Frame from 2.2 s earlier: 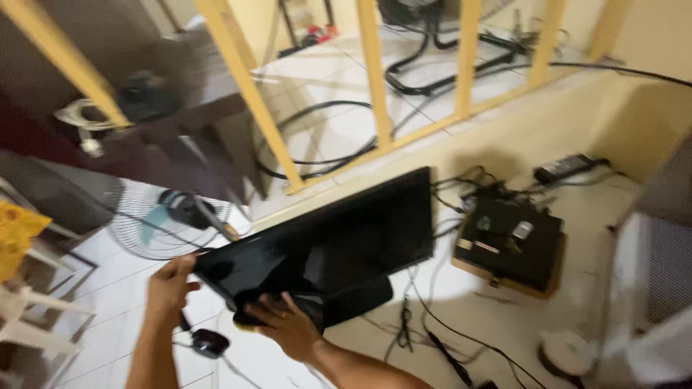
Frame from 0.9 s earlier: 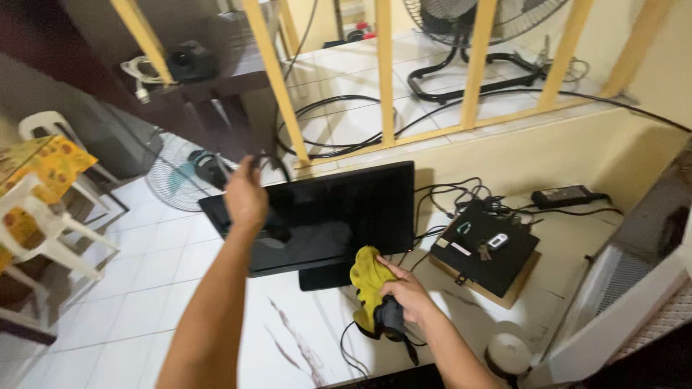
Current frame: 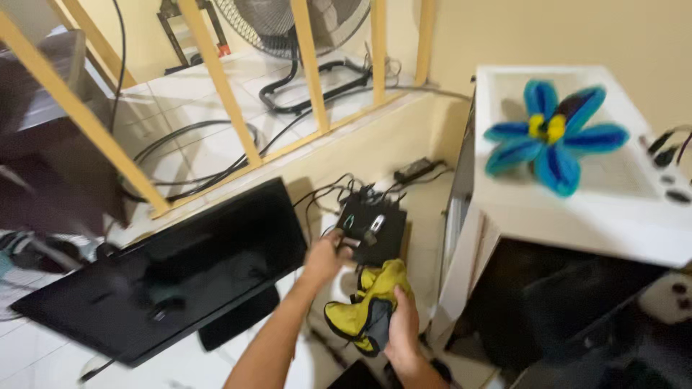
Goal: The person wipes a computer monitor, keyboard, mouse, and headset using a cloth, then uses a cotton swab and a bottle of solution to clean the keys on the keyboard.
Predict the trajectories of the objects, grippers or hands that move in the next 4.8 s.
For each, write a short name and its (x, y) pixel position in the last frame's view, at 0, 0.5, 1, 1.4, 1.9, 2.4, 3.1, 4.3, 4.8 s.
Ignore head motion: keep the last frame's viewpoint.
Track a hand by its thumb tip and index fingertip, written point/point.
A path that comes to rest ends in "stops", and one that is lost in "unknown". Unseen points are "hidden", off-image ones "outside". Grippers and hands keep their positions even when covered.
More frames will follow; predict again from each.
yellow and gray cloth: (368, 307) (399, 248) (369, 212) (372, 212) (385, 213) (396, 218) (397, 215) (360, 205) (359, 290)
keys with carabiner and white fob: (363, 229) (365, 236) (346, 272) (331, 301) (335, 303) (338, 299) (342, 300) (335, 302) (328, 223)
left hand: (349, 248)/(339, 232) (364, 238)/(357, 229) (327, 277)/(329, 265) (331, 281)/(329, 266) (332, 280)/(333, 276) (339, 276)/(336, 258) (343, 281)/(332, 249) (339, 281)/(338, 269) (329, 216)/(325, 225)
right hand: (398, 286)/(388, 280) (412, 239)/(414, 230) (351, 231)/(353, 217) (355, 217)/(354, 213) (366, 206)/(372, 211) (384, 225)/(391, 221) (374, 224)/(380, 208) (349, 227)/(348, 207) (370, 294)/(351, 278)

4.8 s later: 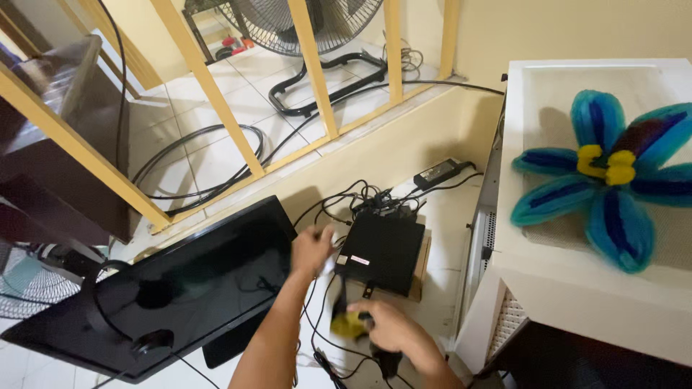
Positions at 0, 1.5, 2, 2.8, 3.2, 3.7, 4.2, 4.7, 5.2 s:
yellow and gray cloth: (357, 326) outside outside outside outside outside outside outside outside
black headset with microphone: (110, 313) (109, 290) outside outside outside outside outside outside outside
keys with carabiner and white fob: (328, 240) (371, 259) stops
left hand: (329, 232)/(324, 240) (88, 271)/(109, 269) outside outside outside outside outside outside outside
right hand: (370, 332)/(348, 310) (285, 383)/(271, 384) outside/(291, 384) outside/(139, 385) outside outside outside outside outside

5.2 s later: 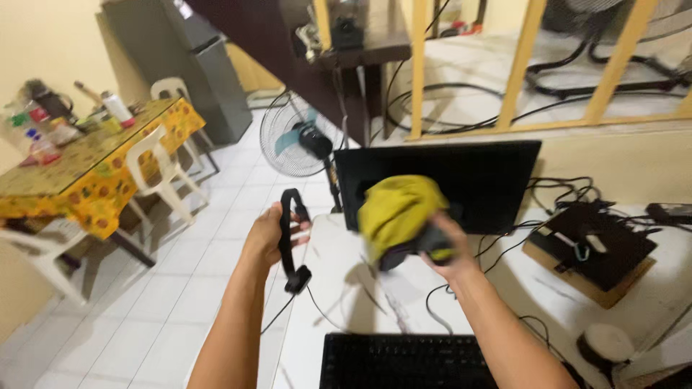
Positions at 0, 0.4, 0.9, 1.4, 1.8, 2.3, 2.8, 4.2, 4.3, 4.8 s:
yellow and gray cloth: (403, 220) (550, 252) (482, 228) (484, 228) (562, 309) outside outside outside outside outside
black headset with microphone: (292, 238) (357, 185) (374, 181) (368, 163) hidden hidden hidden hidden hidden hidden
left hand: (277, 204)/(295, 211) (342, 151)/(352, 157) (364, 154)/(368, 169) (409, 173)/(388, 158) (567, 319)/(560, 253) outside outside outside outside outside
right hand: (429, 225)/(426, 211) (544, 228)/(528, 214) (490, 211)/(483, 205) (471, 210)/(483, 197) (633, 285)/(594, 266) outside outside outside outside outside

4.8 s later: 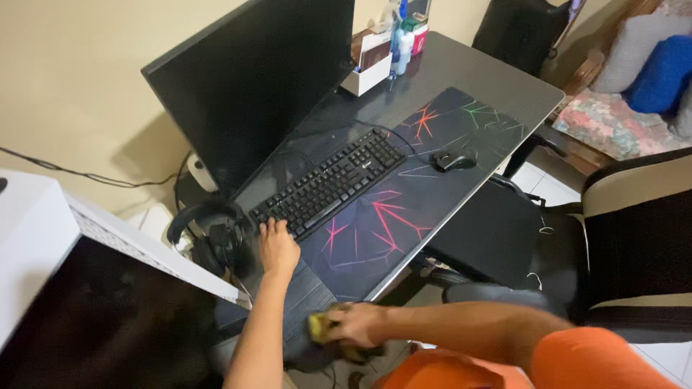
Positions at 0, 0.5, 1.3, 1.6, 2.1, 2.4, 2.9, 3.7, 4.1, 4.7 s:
yellow and gray cloth: (333, 332) (428, 231) (421, 215) (429, 204) (395, 175) (335, 179) (336, 199) (356, 171) (341, 189) (350, 181)
black mechanical keyboard: (327, 186) (325, 195) (335, 217) (332, 219) (327, 220) (336, 215) stops
left hand: (290, 236)/(283, 223) (267, 234)/(261, 236) (252, 233)/(271, 239) (248, 211)/(267, 211) (245, 206)/(269, 205) (248, 203)/(270, 202) (248, 200)/(270, 197) (249, 203)/(270, 200) (252, 200)/(270, 197) (252, 198)/(270, 195)
right hand: (348, 344)/(323, 340) (441, 206)/(421, 214) (452, 193)/(424, 198) (459, 180)/(430, 183) (401, 181)/(403, 170) (336, 200)/(323, 181) (324, 229)/(281, 206) (333, 193)/(319, 174) (319, 206)/(318, 185) (298, 202)/(304, 188)

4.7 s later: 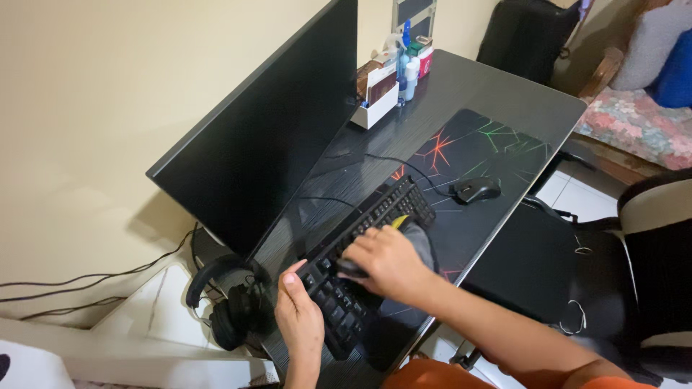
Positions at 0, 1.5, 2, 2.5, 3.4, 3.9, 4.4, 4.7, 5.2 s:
yellow and gray cloth: (402, 249) (414, 235) (418, 209) (416, 212) (434, 200) (426, 229) (416, 225) (438, 214) (430, 231)
black mechanical keyboard: (362, 263) (359, 267) (355, 275) (355, 270) (356, 272) (363, 270) (372, 258) stops
left hand: (288, 274)/(304, 262) (289, 296)/(303, 282) (282, 307)/(297, 291) (278, 307)/(295, 295) (273, 309)/(291, 301) (281, 281)/(294, 272) (318, 218)/(308, 247) (326, 224)/(305, 237) (323, 251)/(324, 279)
right hand: (343, 276)/(349, 260) (383, 272)/(348, 264) (395, 237)/(371, 227) (389, 243)/(365, 236) (399, 228)/(379, 218) (401, 236)/(376, 225) (400, 216)/(377, 213) (407, 229)/(394, 220) (433, 216)/(410, 200)

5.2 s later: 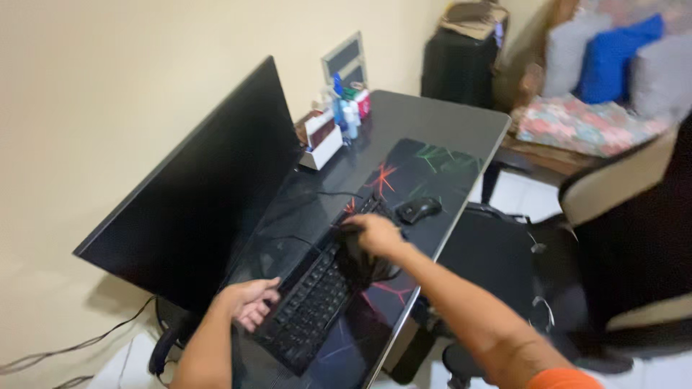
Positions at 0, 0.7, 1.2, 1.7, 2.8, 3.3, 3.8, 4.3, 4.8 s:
yellow and gray cloth: (365, 253) (394, 308) (382, 271) (386, 238) (401, 221) (400, 223) (395, 225) (398, 229) (386, 216)
black mechanical keyboard: (324, 286) (344, 288) (337, 292) (338, 296) (347, 293) (348, 293) (345, 299) stops
left hand: (277, 283)/(282, 310) (309, 288)/(322, 299) (311, 274)/(323, 289) (312, 274)/(323, 287) (305, 293)/(311, 299) (300, 300)/(305, 306) (298, 306)/(300, 310) stops
right hand: (365, 239)/(345, 226) (400, 282)/(392, 272) (382, 259)/(378, 249) (358, 261)/(346, 254) (377, 223)/(366, 222) (375, 228)/(359, 224) (375, 227)/(356, 228) (377, 225)/(358, 218) (360, 227)/(345, 225)

